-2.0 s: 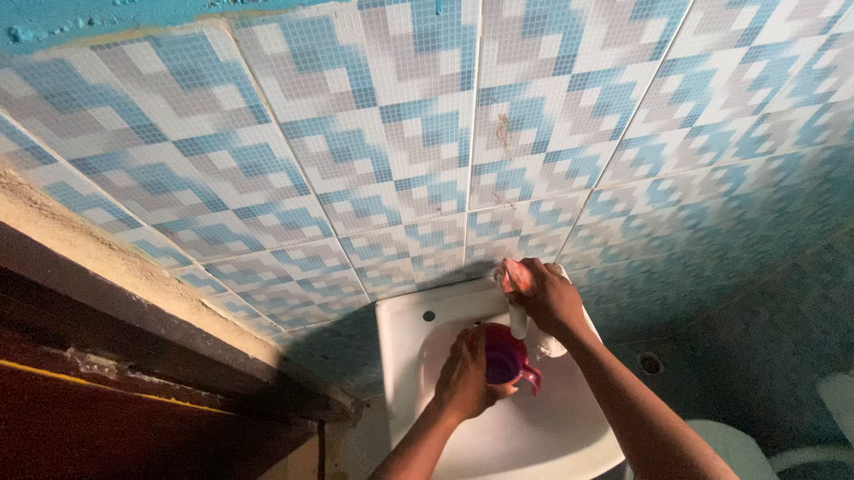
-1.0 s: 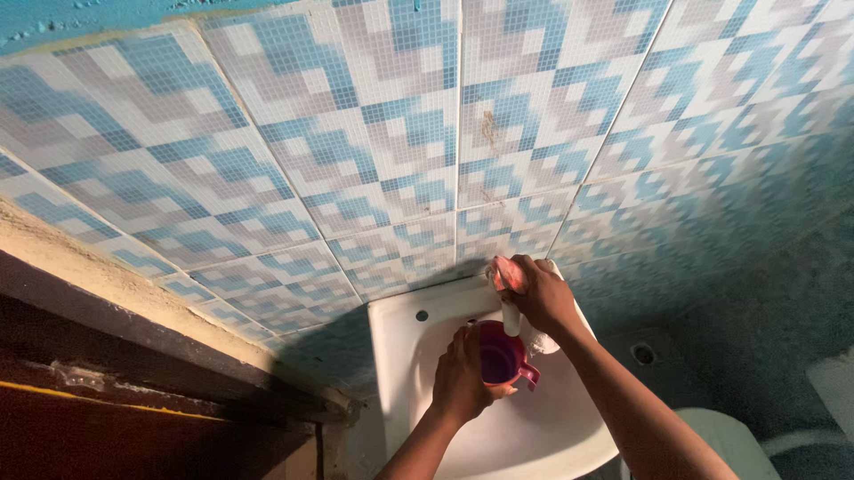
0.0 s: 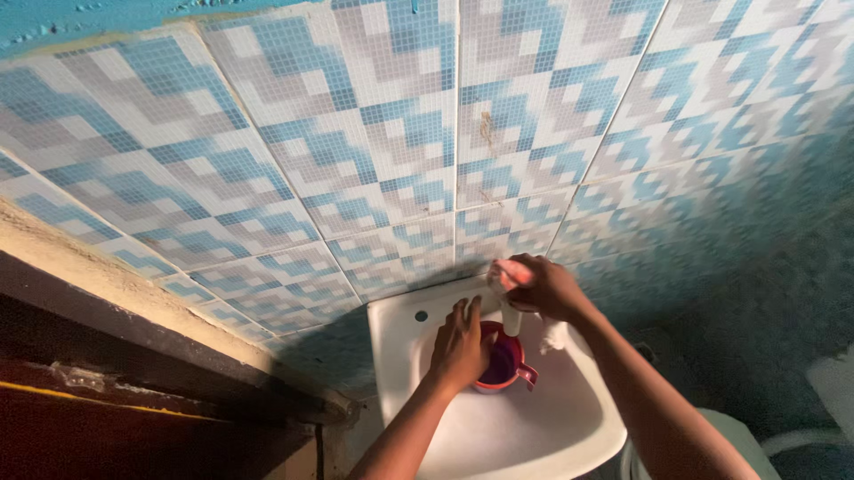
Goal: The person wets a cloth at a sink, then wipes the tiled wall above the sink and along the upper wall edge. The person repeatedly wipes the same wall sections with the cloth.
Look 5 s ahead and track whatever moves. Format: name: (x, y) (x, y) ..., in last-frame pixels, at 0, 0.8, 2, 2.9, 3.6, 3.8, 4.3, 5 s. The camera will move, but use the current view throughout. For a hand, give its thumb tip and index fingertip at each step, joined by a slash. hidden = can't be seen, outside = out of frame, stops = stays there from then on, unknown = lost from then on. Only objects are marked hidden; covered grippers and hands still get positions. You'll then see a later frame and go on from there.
white and pink cloth: (536, 307) (584, 300) (591, 306) (570, 287) (580, 318) (576, 379) (543, 410) (543, 420)
white tap knob: (495, 276) (518, 272) (525, 270) (519, 272) (519, 272) (517, 272) (517, 271) (519, 281)
left hand: (495, 337)/(477, 295) (514, 276)/(507, 259) (532, 280)/(511, 279) (524, 278)/(507, 272) (522, 285)/(505, 273) (526, 288)/(507, 278) (521, 290)/(503, 279) (506, 291)/(502, 283)
right hand: (510, 302)/(511, 265) (577, 289)/(572, 281) (588, 279)/(580, 275) (562, 266)/(564, 260) (562, 292)/(568, 249) (557, 355)/(551, 352) (508, 369)/(534, 370) (521, 381)/(522, 386)

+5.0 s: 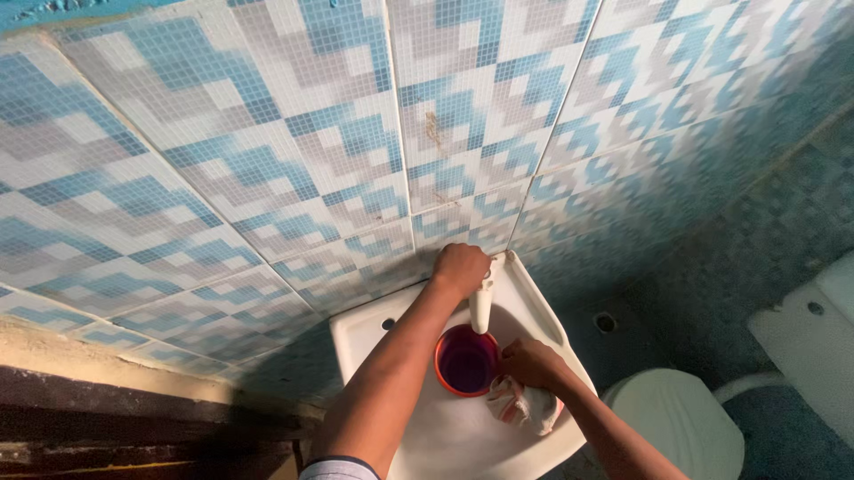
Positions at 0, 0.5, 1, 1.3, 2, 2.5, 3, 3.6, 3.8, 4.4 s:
purple plastic cup with red rim: (467, 361) (471, 380) (512, 381) (572, 398) outside outside outside outside outside outside
white and pink cloth: (524, 405) (534, 424) (570, 453) outside outside outside outside outside outside outside
left hand: (475, 283)/(470, 275) (493, 324)/(482, 268) (519, 331)/(511, 319) (573, 356)/(563, 351) outside outside outside outside outside outside
right hand: (500, 369)/(501, 374) (505, 384)/(505, 390) (540, 400)/(528, 395) (609, 425)/(592, 431) outside outside outside outside outside outside

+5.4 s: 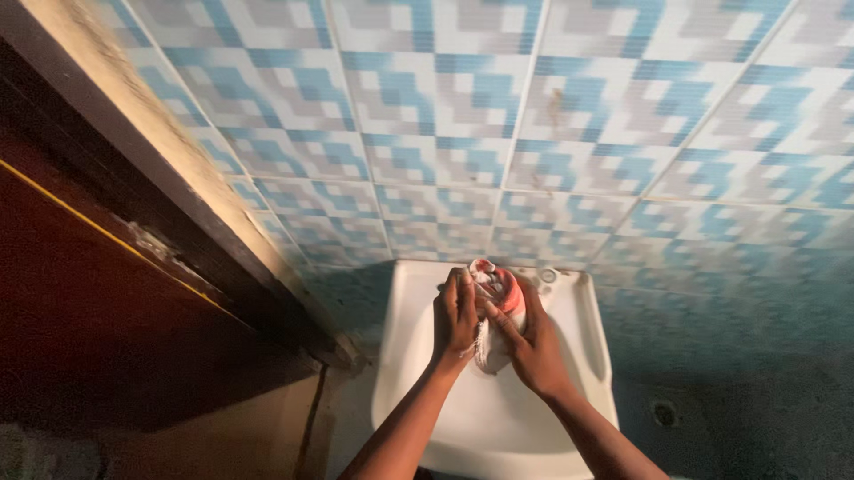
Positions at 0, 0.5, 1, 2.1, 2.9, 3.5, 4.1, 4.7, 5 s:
white and pink cloth: (494, 304) (437, 278) (469, 261) (467, 171) (547, 193) (503, 219) (440, 228) (432, 241) (436, 236)
left hand: (467, 273)/(481, 287) (399, 274)/(427, 272) (432, 260)/(437, 255) (398, 251)/(414, 210) (388, 238)/(401, 202) (451, 175)/(482, 149) (463, 168)/(479, 139) stops
right hand: (492, 310)/(505, 276) (434, 303)/(457, 256) (516, 229)/(521, 212) (444, 208)/(453, 182) (509, 221)/(550, 189) (489, 212)/(507, 185) (441, 240)/(462, 192) (444, 233)/(494, 191) (447, 230)/(499, 184)

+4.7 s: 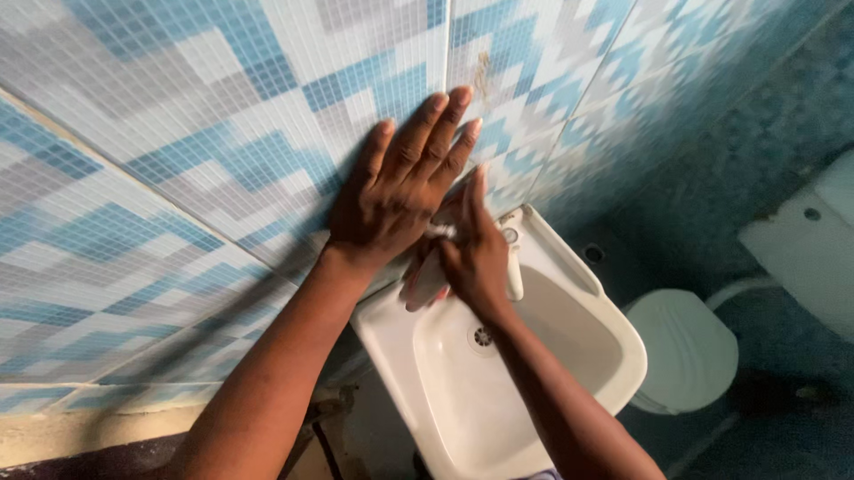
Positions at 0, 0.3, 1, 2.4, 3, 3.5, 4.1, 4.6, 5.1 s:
white and pink cloth: (434, 260) (437, 253) (467, 239) (511, 200) (527, 183) (507, 189) (490, 217) (493, 217) (484, 217)
left hand: (450, 163)/(470, 119) (456, 163)/(474, 116) (452, 159)/(472, 115) (460, 168)/(485, 132) (469, 182)/(492, 144) (472, 187)/(498, 151) (472, 196)/(494, 154) stops
right hand: (442, 244)/(483, 173) (444, 238)/(488, 164) (467, 204)/(532, 138) (501, 178)/(576, 116) (521, 173)/(580, 109) (508, 182)/(551, 134) (508, 186)/(536, 149) (506, 191)/(514, 165) (511, 189)/(514, 173)

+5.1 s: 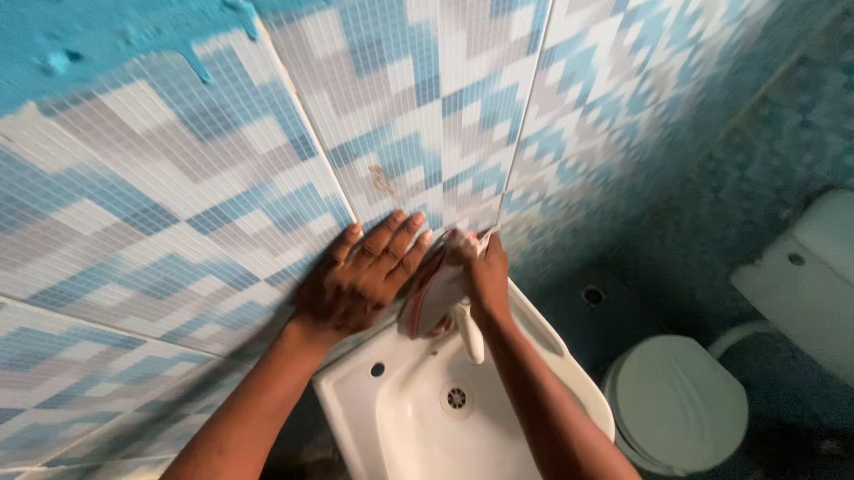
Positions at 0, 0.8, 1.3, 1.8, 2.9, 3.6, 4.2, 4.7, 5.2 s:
white and pink cloth: (438, 283) (423, 287) (417, 298) (413, 304) (434, 282) (439, 290) (447, 290) (451, 296) (437, 303)
right hand: (461, 257)/(468, 239) (427, 293)/(428, 264) (433, 297)/(438, 270) (410, 302)/(416, 275) (444, 281)/(455, 261) (457, 272)/(468, 261) (445, 280)/(483, 264) (487, 241)/(479, 242) (476, 260)/(464, 258)

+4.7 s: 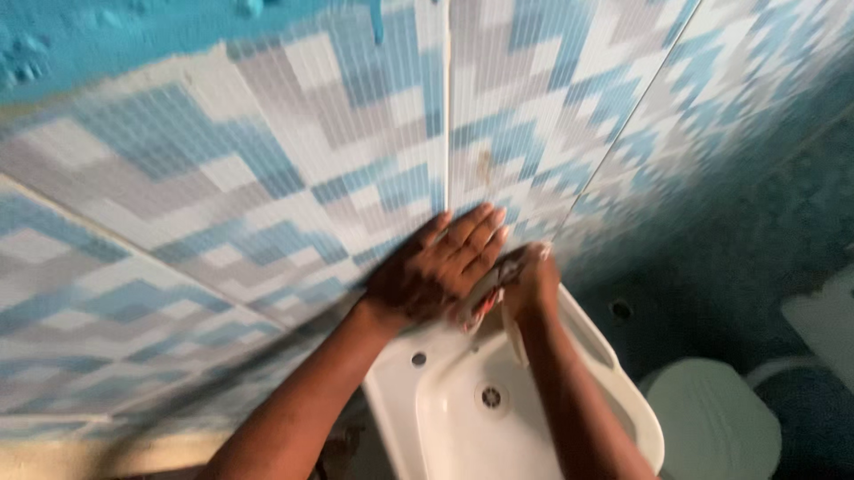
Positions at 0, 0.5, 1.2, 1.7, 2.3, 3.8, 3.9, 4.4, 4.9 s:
white and pink cloth: (491, 291) (479, 297) (461, 312) (420, 319) (392, 313) (417, 304) (369, 322) (354, 332) (390, 311)
left hand: (488, 274)/(497, 227) (488, 273)/(500, 232) (471, 291)/(491, 247) (341, 254)/(373, 218) (342, 260)/(359, 226) (318, 282)/(325, 260) (325, 281)/(328, 255) (325, 275)/(322, 252) (339, 287)/(331, 261)
right hand: (535, 238)/(526, 238) (525, 256)/(510, 253) (497, 260)/(495, 251) (437, 320)/(449, 297) (425, 282)/(444, 267) (486, 280)/(476, 261) (403, 299)/(425, 281) (390, 298)/(406, 287) (424, 286)/(447, 270)

